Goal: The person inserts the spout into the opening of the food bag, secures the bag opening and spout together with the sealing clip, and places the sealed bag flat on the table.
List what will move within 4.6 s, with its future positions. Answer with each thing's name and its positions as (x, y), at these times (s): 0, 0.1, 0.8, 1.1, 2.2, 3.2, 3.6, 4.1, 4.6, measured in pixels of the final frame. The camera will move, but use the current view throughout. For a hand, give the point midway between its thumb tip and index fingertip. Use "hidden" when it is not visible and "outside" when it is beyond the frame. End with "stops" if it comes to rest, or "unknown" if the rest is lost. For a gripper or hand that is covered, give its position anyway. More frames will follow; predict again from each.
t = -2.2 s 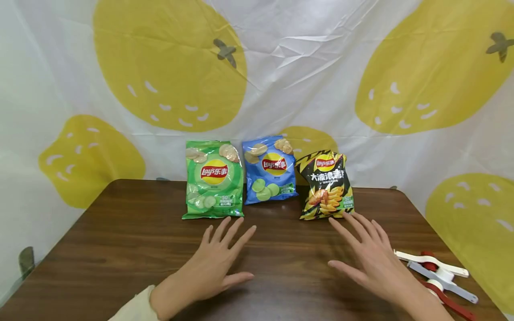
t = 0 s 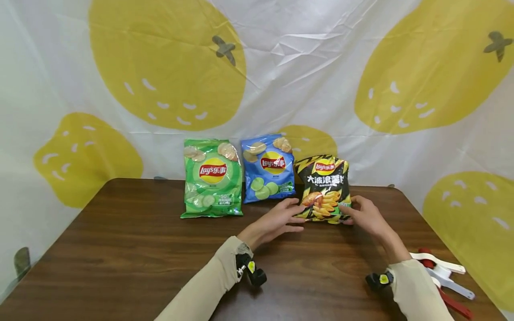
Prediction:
black and yellow Lay's chip bag: (324, 189) (323, 189) (325, 180) (309, 180) (266, 234) (254, 246) stops
left hand: (303, 201) (303, 203) (304, 200) (301, 199) (251, 246) (238, 259) (230, 274) (263, 290) (282, 291)
right hand: (340, 201) (340, 201) (343, 199) (335, 198) (284, 249) (294, 263) (347, 262) (417, 275) (425, 284)

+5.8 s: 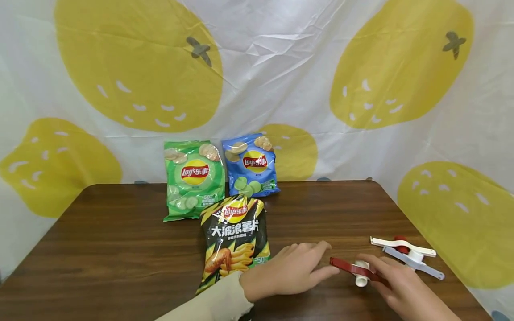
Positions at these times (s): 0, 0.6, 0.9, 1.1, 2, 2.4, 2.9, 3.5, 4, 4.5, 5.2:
red sealing clip: (361, 271) (315, 262) (283, 257) (267, 261) (264, 266) (264, 264) (263, 260) (263, 267) (265, 276) (271, 284) (272, 290)
white plastic spout: (361, 276) (319, 259) (292, 252) (277, 254) (274, 254) (275, 259) (274, 250) (272, 257) (274, 266) (277, 273) (277, 257)
left hand: (332, 254) (305, 257) (279, 256) (266, 264) (263, 268) (264, 268) (261, 258) (261, 260) (251, 268) (249, 276) (242, 275)
right hand: (359, 264) (316, 255) (284, 253) (272, 257) (265, 265) (266, 262) (272, 243) (270, 250) (272, 261) (277, 265) (274, 248)

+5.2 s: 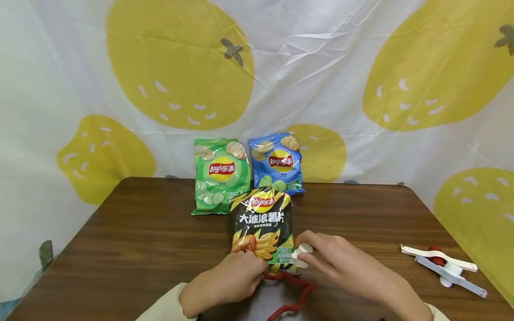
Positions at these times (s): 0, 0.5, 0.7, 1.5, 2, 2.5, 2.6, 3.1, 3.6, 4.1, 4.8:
black and yellow Lay's chip bag: (263, 230) (262, 224) (262, 224) (258, 225) (258, 213) (258, 213) (256, 213) (250, 219) (254, 225) (257, 225) (252, 229)
white plastic spout: (302, 255) (306, 252) (304, 248) (284, 225) (289, 215) (291, 209) (290, 211) (286, 222) (293, 218) (284, 209) (281, 212)
left hand: (264, 272) (260, 260) (257, 238) (242, 192) (238, 176) (242, 179) (241, 177) (240, 184) (263, 196) (264, 200) (270, 212)
right hand: (298, 248) (303, 245) (302, 239) (284, 213) (288, 205) (286, 208) (284, 211) (279, 223) (285, 218) (287, 202) (283, 207)

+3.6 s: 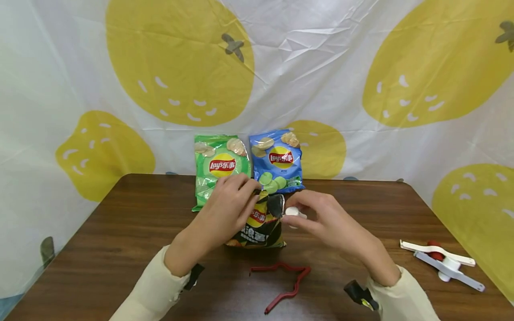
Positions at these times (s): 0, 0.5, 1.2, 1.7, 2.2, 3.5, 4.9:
white plastic spout: (294, 214) (285, 205) (282, 208) (282, 208) (285, 213) (288, 205) (284, 201)
left hand: (264, 193) (265, 196) (271, 209) (269, 210) (271, 212) (280, 208) (278, 202)
right hand: (286, 214) (288, 198) (284, 203) (281, 207) (279, 213) (281, 206) (302, 229)

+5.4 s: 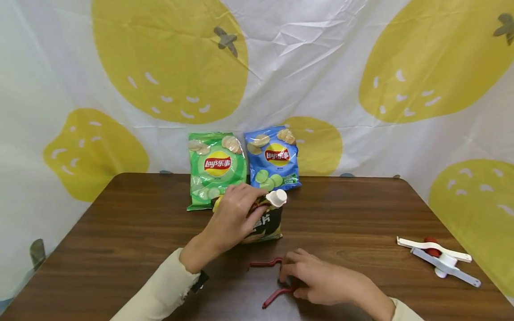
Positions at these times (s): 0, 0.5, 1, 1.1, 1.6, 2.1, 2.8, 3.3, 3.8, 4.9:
black and yellow Lay's chip bag: (254, 220) (254, 221) (254, 221) (254, 221) (261, 229) (269, 236) stops
red sealing clip: (284, 276) (293, 269) (315, 237) (317, 229) (304, 215) (297, 223) (297, 226) (297, 225) (297, 222) (290, 213)
white plastic spout: (277, 198) (277, 198) (277, 198) (277, 198) (288, 208) (297, 216) (303, 222) (303, 221) (305, 219) (302, 217)
left hand: (271, 199) (271, 199) (271, 200) (272, 200) (281, 208) (287, 215) (294, 221) (294, 216) (288, 203) (283, 207)
right hand: (288, 281) (300, 275) (320, 247) (320, 240) (306, 229) (305, 228) (301, 222) (302, 223) (301, 217) (291, 213)

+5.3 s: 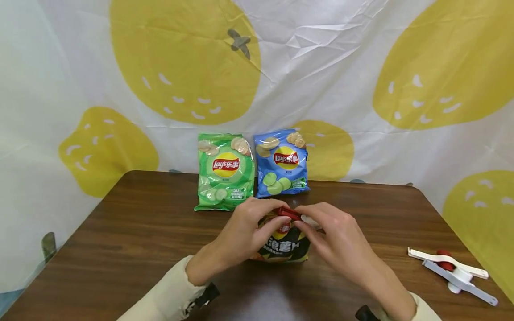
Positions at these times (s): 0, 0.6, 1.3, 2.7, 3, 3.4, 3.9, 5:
black and yellow Lay's chip bag: (278, 238) (279, 237) (288, 232) (301, 229) (305, 223) (329, 206) (343, 187) (341, 186)
red sealing clip: (294, 215) (291, 216) (308, 201) (335, 209) (338, 204) (356, 180) (371, 163) (361, 163)
white plastic spout: (308, 219) (316, 214) (325, 207) (342, 206) (345, 200) (363, 175) (376, 159) (364, 158)
left hand: (292, 212) (291, 214) (277, 197) (288, 227) (293, 226) (315, 211) (326, 199) (314, 199)
right hand: (295, 216) (295, 216) (309, 201) (323, 252) (318, 240) (343, 222) (358, 201) (364, 195)

